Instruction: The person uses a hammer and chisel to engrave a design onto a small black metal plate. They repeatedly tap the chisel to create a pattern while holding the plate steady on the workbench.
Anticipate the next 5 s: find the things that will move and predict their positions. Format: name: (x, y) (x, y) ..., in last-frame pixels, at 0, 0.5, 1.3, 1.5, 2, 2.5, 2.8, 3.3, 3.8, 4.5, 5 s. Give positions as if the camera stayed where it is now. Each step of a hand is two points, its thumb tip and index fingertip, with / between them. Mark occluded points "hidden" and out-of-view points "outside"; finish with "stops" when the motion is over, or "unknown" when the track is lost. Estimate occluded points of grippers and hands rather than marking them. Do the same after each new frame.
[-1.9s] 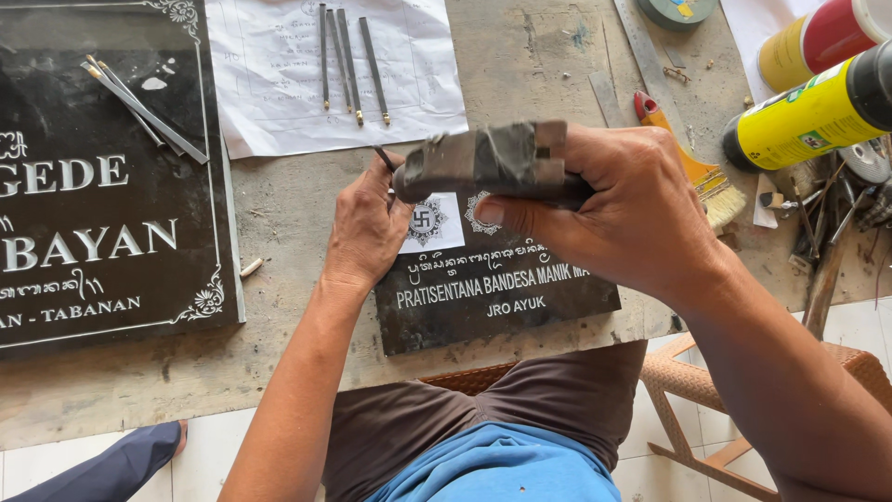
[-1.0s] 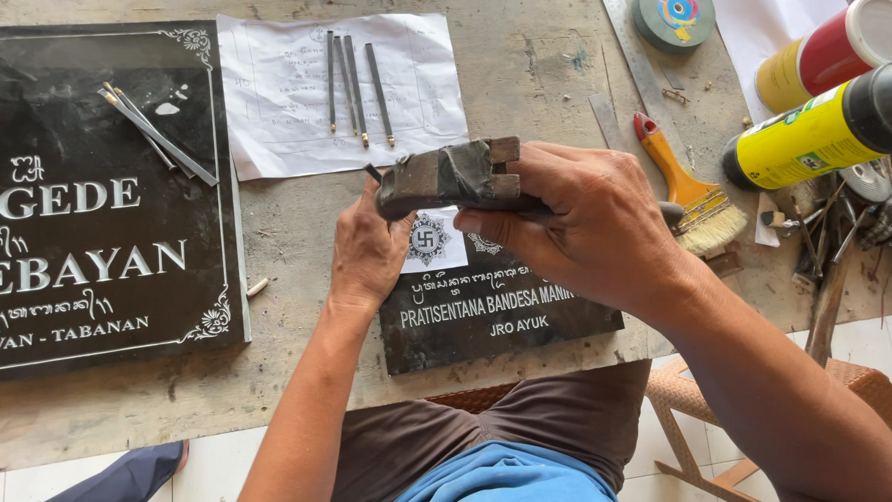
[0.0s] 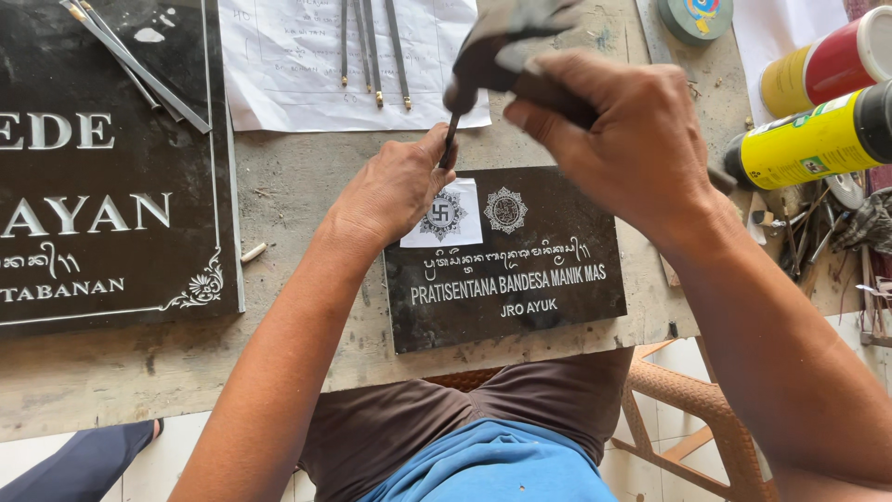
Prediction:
claw hammer: (537, 81) (562, 88) (554, 80) (540, 82) (532, 96) (520, 109) (516, 94) (502, 88) (549, 100) (514, 90) (476, 75)
thin metal chisel: (450, 139) (469, 142) (459, 141) (453, 143) (419, 138) (423, 148) (423, 149) (434, 147) (435, 127) (411, 143) (419, 137)
left hand: (454, 176)/(442, 159) (455, 182)/(457, 152) (457, 184)/(446, 156) (454, 183)/(443, 162) (444, 173)/(435, 140) (441, 173)/(435, 134) (442, 174)/(431, 153) (447, 176)/(436, 159) (445, 166)/(434, 137) (434, 153)/(421, 150) (439, 153)/(424, 135)
right hand: (514, 104)/(527, 77) (541, 115)/(555, 99) (530, 115)/(549, 101) (520, 115)/(539, 99) (507, 129)/(523, 99) (500, 137)/(516, 98) (488, 127)/(507, 89) (486, 118)/(504, 90) (527, 129)/(542, 103) (501, 118)/(515, 76) (466, 91)/(490, 58)

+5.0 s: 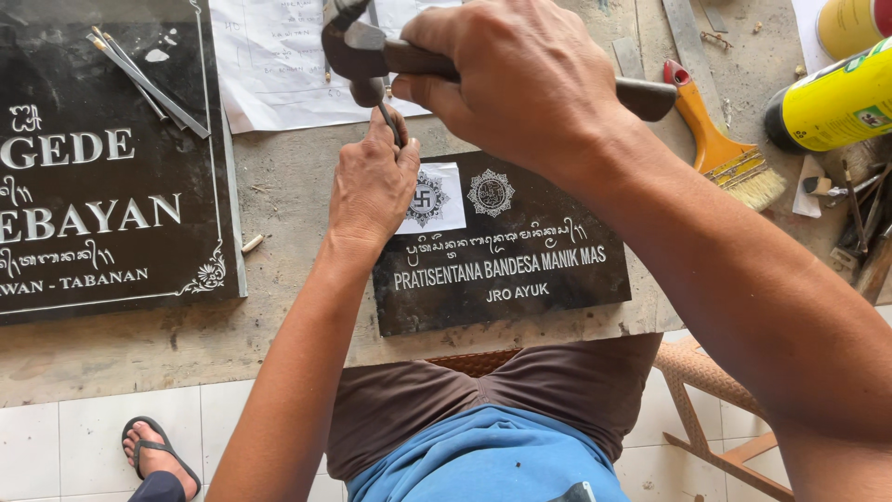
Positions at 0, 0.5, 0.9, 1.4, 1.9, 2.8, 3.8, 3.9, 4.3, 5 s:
claw hammer: (404, 57) (444, 50) (414, 65) (434, 73) (446, 70) (458, 44) (468, 81) (463, 82) (451, 70) (444, 43)
thin metal chisel: (392, 124) (409, 125) (399, 130) (404, 130) (412, 128) (421, 115) (381, 122) (392, 129) (401, 128) (409, 112)
left hand: (413, 139)/(398, 122) (422, 148)/(404, 107) (418, 152)/(399, 107) (420, 147)/(405, 120) (427, 150)/(412, 105) (431, 150)/(419, 137) (413, 141)/(400, 131) (417, 145)/(406, 137) (419, 141)/(404, 129) (425, 144)/(409, 116)
right hand: (394, 75)/(418, 38) (439, 77)/(454, 53) (410, 87)/(425, 53) (427, 104)/(445, 78) (435, 100)/(447, 68) (457, 67)/(506, 77) (451, 114)/(462, 70) (452, 115)/(460, 74) (439, 100)/(452, 54) (436, 73)/(449, 44)

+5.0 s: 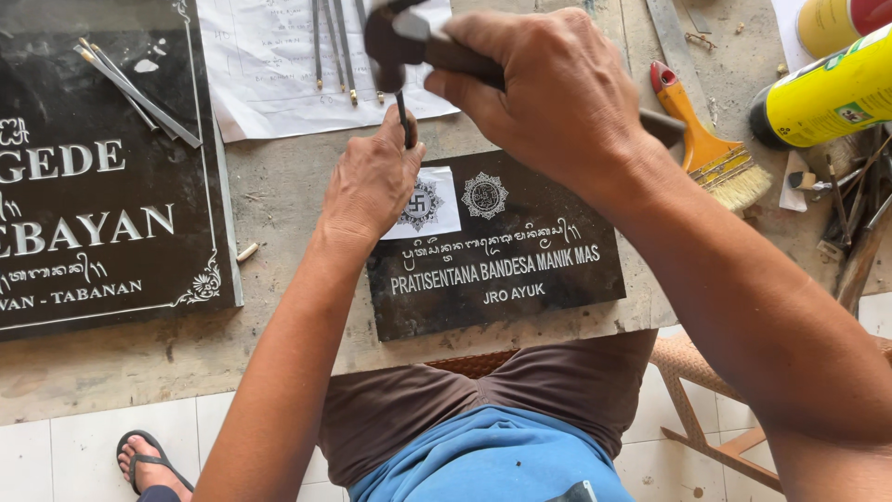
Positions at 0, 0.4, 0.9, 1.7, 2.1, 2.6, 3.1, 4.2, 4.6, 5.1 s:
claw hammer: (439, 52) (461, 42) (417, 58) (519, 59) (482, 52) (459, 52) (489, 53) (493, 114) (418, 125) (385, 104)
thin metal chisel: (404, 119) (414, 120) (395, 125) (445, 117) (439, 117) (425, 120) (438, 120) (389, 145) (394, 156) (386, 156)
left hand: (420, 150)/(404, 123) (424, 155)/(412, 119) (415, 149)/(390, 109) (440, 160)/(435, 127) (437, 161)/(430, 124) (434, 160)/(416, 143) (436, 159)/(430, 129) (416, 159)/(398, 147) (415, 160)/(399, 156) (414, 161)/(401, 160)
right hand: (431, 81)/(444, 53) (448, 81)/(466, 63) (409, 85)/(423, 52) (500, 94)/(520, 72) (475, 76)/(484, 66) (455, 74)/(494, 80) (476, 83)/(486, 68) (471, 137)/(486, 90) (414, 152)/(433, 119) (377, 138)/(389, 82)

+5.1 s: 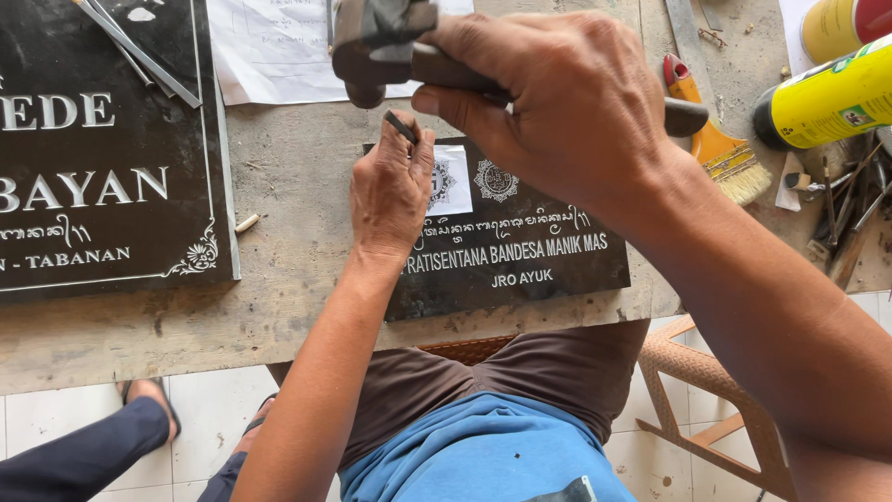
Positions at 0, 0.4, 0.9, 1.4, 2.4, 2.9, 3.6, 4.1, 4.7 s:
claw hammer: (425, 63) (425, 81) (479, 54) (586, 61) (528, 31) (551, 32) (480, 78) (452, 65) (528, 95)
thin metal chisel: (401, 128) (412, 128) (419, 109) (480, 103) (457, 101) (455, 94) (424, 125) (429, 121) (419, 132)
left hand: (429, 136)/(417, 134) (430, 133)/(413, 118) (439, 128)/(422, 107) (463, 145)/(458, 123) (455, 145)/(445, 114) (454, 145)/(451, 116) (440, 141)/(421, 94) (443, 139)/(429, 104) (438, 145)/(423, 131)
right hand: (414, 98)/(431, 39) (416, 103)/(432, 53) (463, 84)/(471, 37) (563, 90)/(574, 67) (512, 56)/(529, 42) (532, 65)/(546, 58) (463, 108)/(478, 69) (440, 94)/(453, 44) (509, 125)/(516, 74)

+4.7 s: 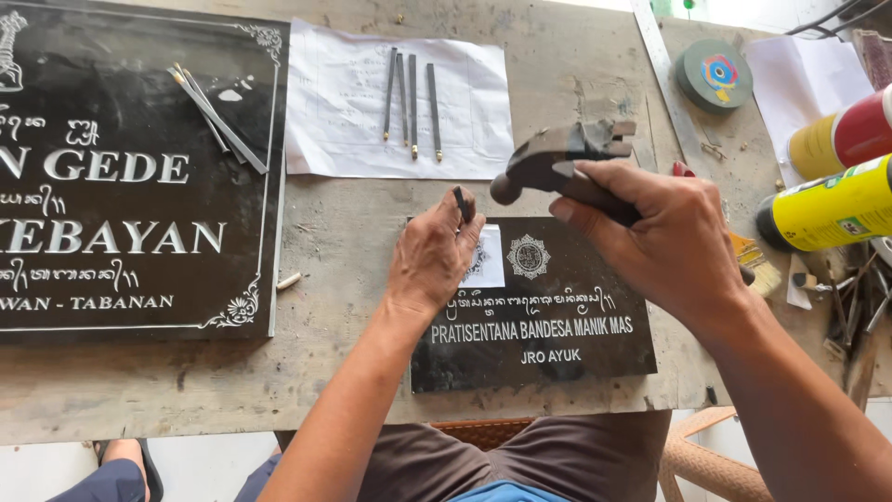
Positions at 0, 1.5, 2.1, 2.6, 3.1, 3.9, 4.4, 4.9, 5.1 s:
claw hammer: (578, 181) (626, 168) (629, 142) (620, 194) (581, 207) (580, 202) (556, 194) (549, 160) (538, 145)
thin metal chisel: (463, 205) (527, 191) (477, 157) (407, 180) (431, 189) (411, 195) (426, 187) (451, 204) (449, 193)
left hand: (479, 218)/(467, 205) (504, 223)/(500, 208) (488, 195)/(483, 184) (442, 197)/(427, 187) (463, 205)/(449, 193) (442, 209)/(432, 195) (443, 222)/(446, 194) (463, 213)/(454, 184) (462, 208)/(458, 173)
right hand: (561, 206)/(568, 164) (616, 187)/(628, 167) (602, 170)/(614, 148) (596, 219)/(611, 175) (562, 233)/(571, 218) (557, 229)/(561, 207) (543, 223)/(561, 216) (531, 193)/(538, 157) (524, 177)/(531, 141)

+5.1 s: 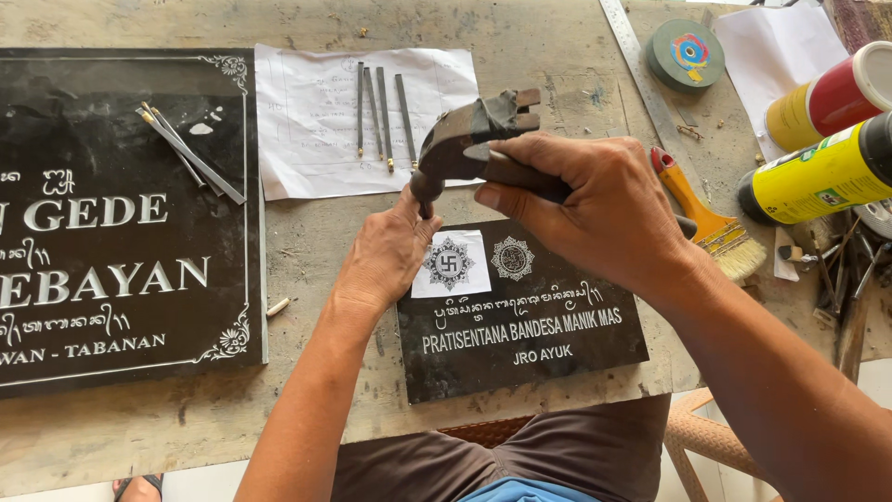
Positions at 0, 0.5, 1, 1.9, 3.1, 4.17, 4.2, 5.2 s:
claw hammer: (495, 163) (486, 130) (452, 140) (480, 139) (550, 179) (534, 157) (531, 160) (494, 156)
thin metal chisel: (425, 208) (426, 197) (416, 202) (434, 196) (456, 207) (465, 198) (464, 201) (441, 205)
left hand: (439, 221)/(432, 187) (441, 222)/(427, 208) (438, 224)/(423, 206) (447, 224)/(433, 201) (451, 233)/(444, 215) (453, 235)/(453, 211) (453, 234)/(452, 213) (447, 238)/(438, 212)
right hand: (484, 195)/(488, 159) (470, 164)/(475, 121) (446, 171)/(453, 131) (469, 164)/(480, 147) (533, 210)/(548, 169) (515, 181)/(530, 152) (516, 182)/(531, 153) (480, 183)/(491, 147)

